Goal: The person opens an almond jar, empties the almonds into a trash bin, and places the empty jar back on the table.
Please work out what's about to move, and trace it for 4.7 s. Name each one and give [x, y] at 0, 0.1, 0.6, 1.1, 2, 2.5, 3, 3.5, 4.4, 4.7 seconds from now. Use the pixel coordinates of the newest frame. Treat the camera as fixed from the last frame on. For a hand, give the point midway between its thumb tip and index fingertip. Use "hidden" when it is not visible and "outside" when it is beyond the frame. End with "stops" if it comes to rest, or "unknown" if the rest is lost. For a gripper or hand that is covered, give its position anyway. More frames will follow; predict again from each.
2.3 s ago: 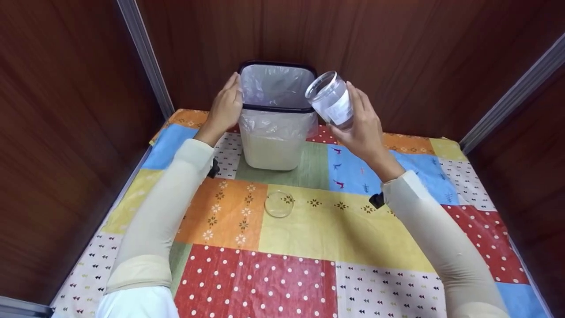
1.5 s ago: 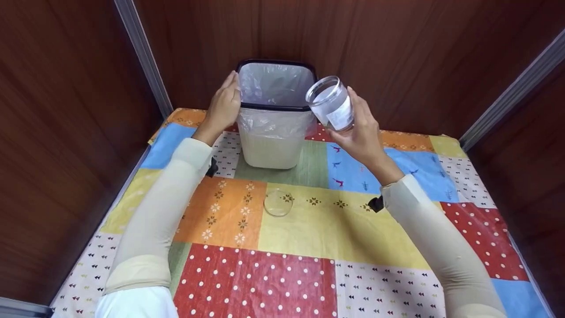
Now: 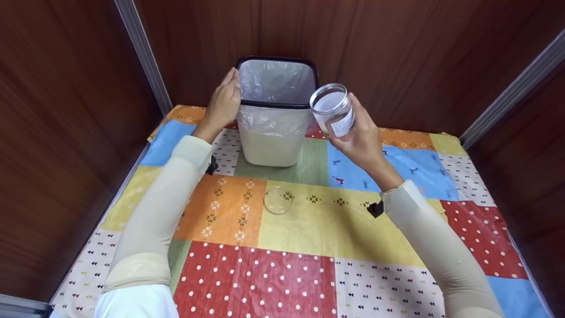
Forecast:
clear jar with white label: [334, 110] [334, 111] [335, 118] [340, 120] [338, 133] [338, 138] [335, 142] [334, 144] [335, 150] [334, 152]
right hand: [342, 112] [342, 114] [343, 121] [347, 123] [345, 134] [343, 141] [341, 146] [341, 147] [341, 153] [340, 154]

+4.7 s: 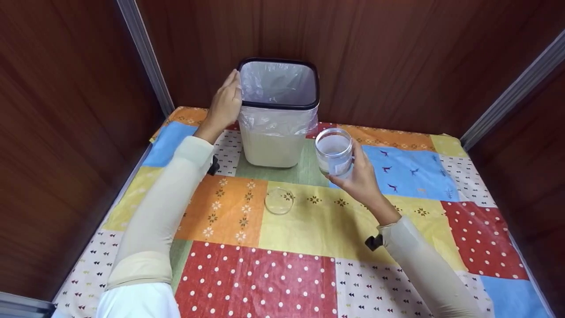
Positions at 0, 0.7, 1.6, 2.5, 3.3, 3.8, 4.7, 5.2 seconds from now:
clear jar with white label: [335, 153] [334, 158] [332, 167] [327, 177] [323, 185] [320, 189] [322, 193] [323, 196]
right hand: [340, 155] [339, 160] [337, 169] [333, 178] [330, 185] [326, 189] [327, 195] [329, 196]

